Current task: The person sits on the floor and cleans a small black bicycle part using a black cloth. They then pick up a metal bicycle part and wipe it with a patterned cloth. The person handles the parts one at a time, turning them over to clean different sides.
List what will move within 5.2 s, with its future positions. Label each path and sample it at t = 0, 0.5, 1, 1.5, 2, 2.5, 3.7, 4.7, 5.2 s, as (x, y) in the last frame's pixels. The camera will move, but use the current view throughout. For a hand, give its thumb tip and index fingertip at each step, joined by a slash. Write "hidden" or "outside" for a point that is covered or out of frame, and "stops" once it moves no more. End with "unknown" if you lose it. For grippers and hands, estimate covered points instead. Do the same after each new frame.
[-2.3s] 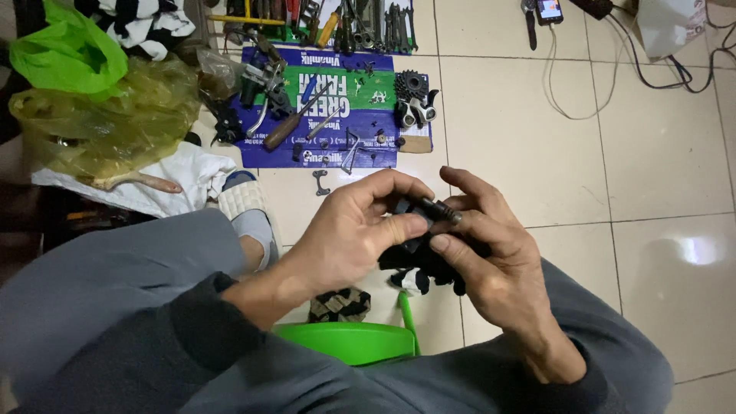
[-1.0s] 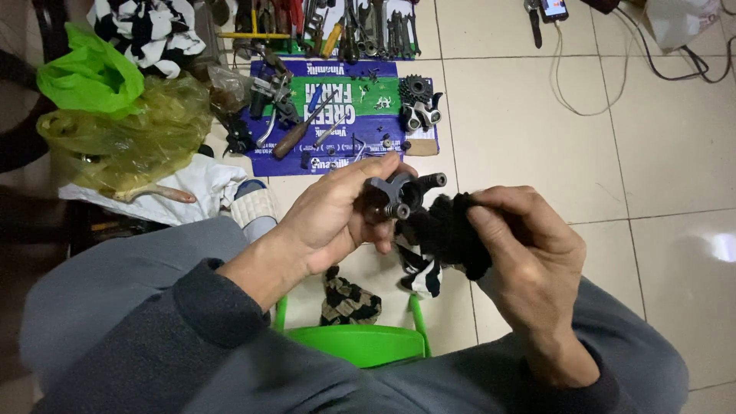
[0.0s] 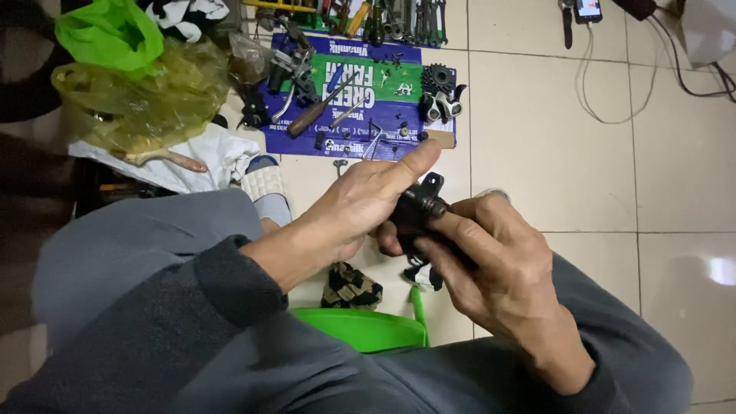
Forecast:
black metal bicycle part with two spring bolts: (416, 202) (418, 207) (387, 139) (382, 137) (362, 109) (320, 90) (330, 94) (402, 142) (436, 200)
black cloth: (423, 247) (404, 259) (398, 236) (340, 224) (360, 227) (284, 192) stops
tan and black patterned cloth: (350, 287) (350, 287) (350, 287) (350, 287) (350, 287) (342, 282) (349, 231) (420, 234) (530, 175)
left hand: (435, 144)/(426, 182) (436, 151)/(397, 197) (364, 101)/(392, 136) (359, 109)/(368, 129) (330, 77)/(363, 114) (279, 33)/(329, 106) (298, 28)/(337, 63) (403, 59)/(423, 127) (453, 145)/(476, 158)
right hand: (425, 238)/(431, 218) (424, 242)/(423, 221) (448, 212)/(452, 204) (386, 201)/(392, 190) (377, 251)/(401, 238) (322, 252)/(318, 246) (366, 206)/(365, 205) (429, 182)/(434, 167) (621, 174)/(588, 148)

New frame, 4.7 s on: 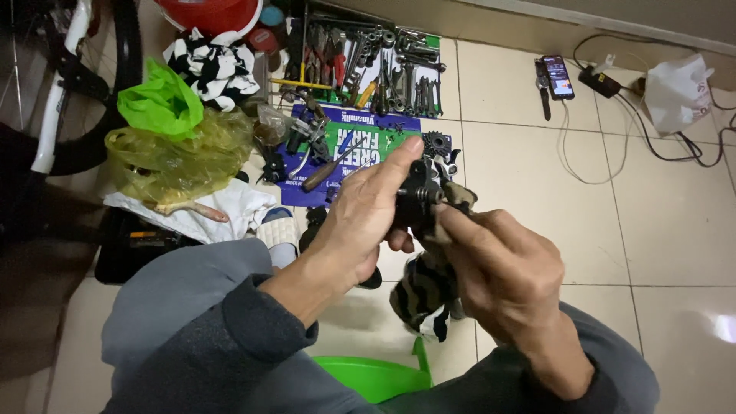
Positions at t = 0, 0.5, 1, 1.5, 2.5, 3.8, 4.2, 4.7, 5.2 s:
black metal bicycle part with two spring bolts: (415, 198) (441, 244) (452, 254) (438, 221) (469, 214) (469, 215) (468, 225) (470, 224) (473, 213)
tan and black patterned cloth: (430, 270) (511, 224) (461, 241) (470, 237) (450, 281) (496, 257) (463, 297) (483, 276) (459, 280)
left hand: (416, 141)/(430, 187) (454, 201)/(471, 211) (465, 215)/(467, 233) (461, 162)/(448, 221) (463, 180)/(458, 219) (468, 235)/(469, 207) (471, 242)/(467, 218) (471, 242)/(468, 219) (473, 237)/(468, 206)
right hand: (436, 229)/(440, 217) (577, 224)/(553, 205) (487, 247)/(486, 219) (478, 259)/(485, 233) (471, 246)/(467, 230) (491, 250)/(495, 234) (490, 244)/(496, 251) (483, 257)/(495, 252) (497, 224)/(497, 218)

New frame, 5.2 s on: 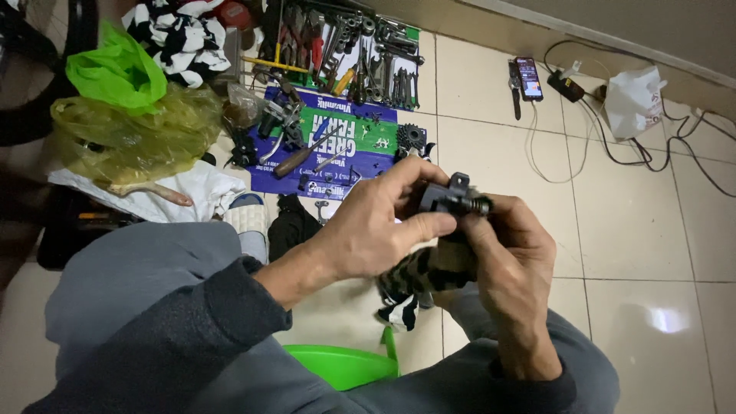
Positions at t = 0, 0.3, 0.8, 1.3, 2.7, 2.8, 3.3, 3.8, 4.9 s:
black metal bicycle part with two spring bolts: (450, 200) (437, 203) (438, 213) (442, 207) (429, 207) (432, 213) (429, 218) (427, 186) (435, 190)
tan and black patterned cloth: (435, 265) (454, 255) (465, 244) (441, 290) (460, 245) (464, 242) (441, 268) (462, 262) (472, 246)
left hand: (449, 224)/(445, 193) (436, 190)/(445, 188) (439, 196)/(442, 201) (445, 226)/(453, 198) (434, 165)/(434, 197) (436, 167)/(430, 203) (444, 181)/(431, 200) (427, 173)/(423, 174) (439, 204)/(444, 156)
right hand: (471, 213)/(471, 207) (505, 219)/(517, 194) (459, 235)/(446, 219) (463, 248)/(446, 231) (474, 240)/(480, 221) (463, 235)/(466, 214) (441, 239)/(441, 219) (515, 224)/(501, 208) (513, 214)/(520, 201)

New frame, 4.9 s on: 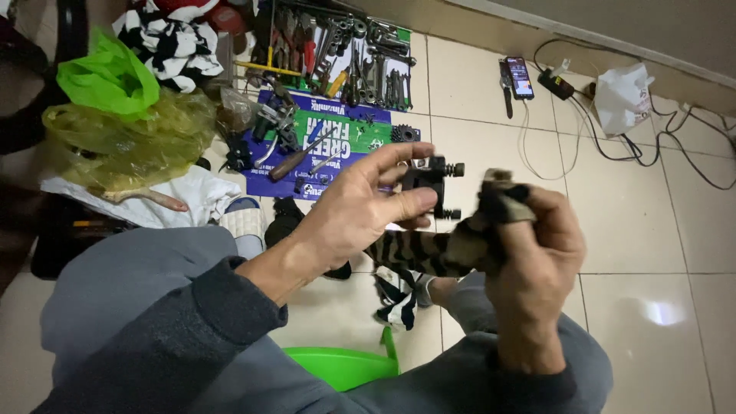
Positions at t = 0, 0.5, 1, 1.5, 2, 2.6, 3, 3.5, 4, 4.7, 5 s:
black metal bicycle part with two spring bolts: (428, 187) (438, 205) (437, 226) (454, 226) (443, 230) (440, 214) (441, 232) (439, 240) (438, 234) (438, 248) (445, 242)
tan and black patterned cloth: (466, 241) (434, 272) (439, 277) (447, 285) (449, 285) (449, 279) (468, 253) (444, 267) (451, 261) (437, 272) (473, 250)
left hand: (432, 201)/(435, 154) (440, 218)/(450, 182) (439, 235)/(450, 203) (446, 234)/(465, 207) (446, 239)/(462, 216) (435, 237)/(433, 193) (441, 251)/(448, 208) (449, 253)/(449, 225) (444, 242)/(451, 220) (447, 244)/(451, 225) (444, 242)/(447, 207)
right hand: (505, 209)/(512, 196) (467, 214)/(462, 205) (459, 244)/(450, 227) (476, 246)/(471, 224) (467, 247)/(457, 229) (479, 237)/(465, 224) (498, 236)/(483, 209) (471, 215)/(467, 205) (472, 239)/(457, 223) (467, 237)/(456, 226) (495, 206)/(501, 194)

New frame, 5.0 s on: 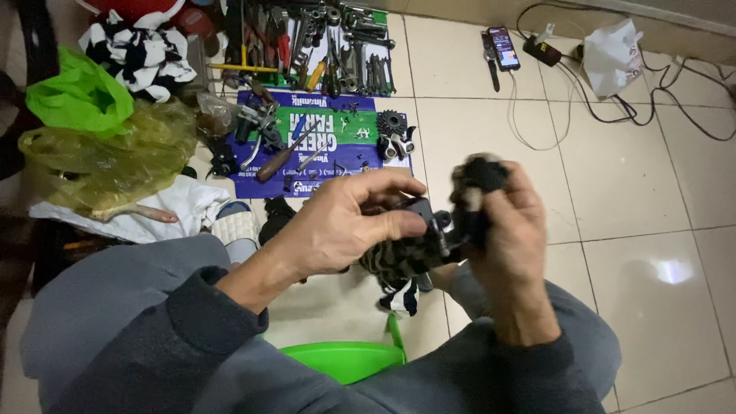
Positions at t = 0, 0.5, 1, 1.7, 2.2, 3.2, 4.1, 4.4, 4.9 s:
black metal bicycle part with two spring bolts: (423, 224) (410, 219) (409, 209) (409, 203) (409, 195) (416, 201) (413, 211) stops
tan and black patterned cloth: (454, 230) (435, 245) (420, 246) (422, 242) (414, 250) (446, 238) (423, 241) (428, 241) (430, 240)
left hand: (421, 225)/(423, 188) (412, 212)/(417, 184) (419, 230)/(425, 181) (418, 226)/(417, 172) (415, 216)/(413, 167) (417, 199)/(426, 187) (408, 183)/(424, 203) (405, 183)/(420, 209) (409, 183)/(419, 213)
right hand: (472, 182)/(477, 170) (439, 230)/(436, 207) (451, 205)/(448, 196) (445, 201)/(438, 200) (446, 210)/(442, 179) (458, 212)/(455, 185) (430, 212)/(441, 196) (429, 207)/(441, 208) (424, 208)/(441, 212)

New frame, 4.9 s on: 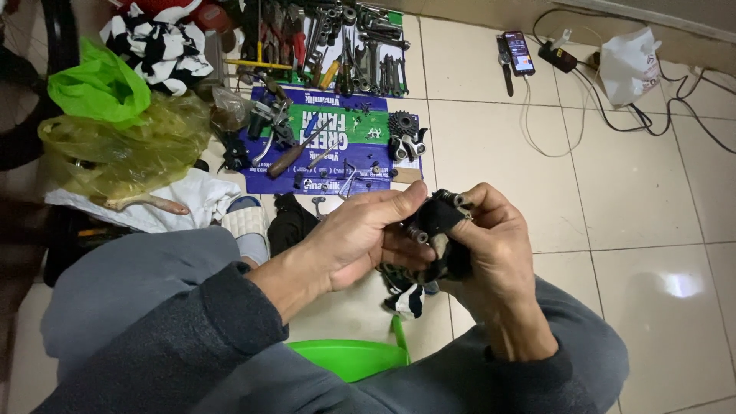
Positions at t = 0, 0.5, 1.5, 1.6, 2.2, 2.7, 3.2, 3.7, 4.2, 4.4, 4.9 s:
black metal bicycle part with two spring bolts: (430, 214) (428, 205) (409, 201) (409, 204) (409, 209) (411, 213) (403, 199) (413, 208) (419, 206) (419, 213) (417, 205)
tan and black patterned cloth: (443, 244) (446, 255) (432, 242) (427, 243) (417, 243) (420, 245) (451, 231) (457, 240) (462, 242) (461, 228) (453, 239)
left hand: (424, 186)/(432, 216) (414, 173)/(434, 199) (406, 166)/(424, 199) (402, 168)/(424, 201) (396, 162)/(409, 202) (397, 168)/(406, 204) (395, 158)/(393, 193) (441, 227)/(415, 189) (442, 241)/(417, 190) (445, 243)/(421, 194) (437, 228)/(422, 186)
right hand: (438, 212)/(455, 216) (453, 223)/(461, 215) (443, 240)/(441, 178) (433, 239)/(431, 190) (417, 221)/(427, 205) (428, 209)/(436, 205) (472, 193)/(473, 182) (469, 209)/(460, 192) (496, 190)/(506, 180) (461, 199)/(473, 189) (462, 217)/(461, 191)

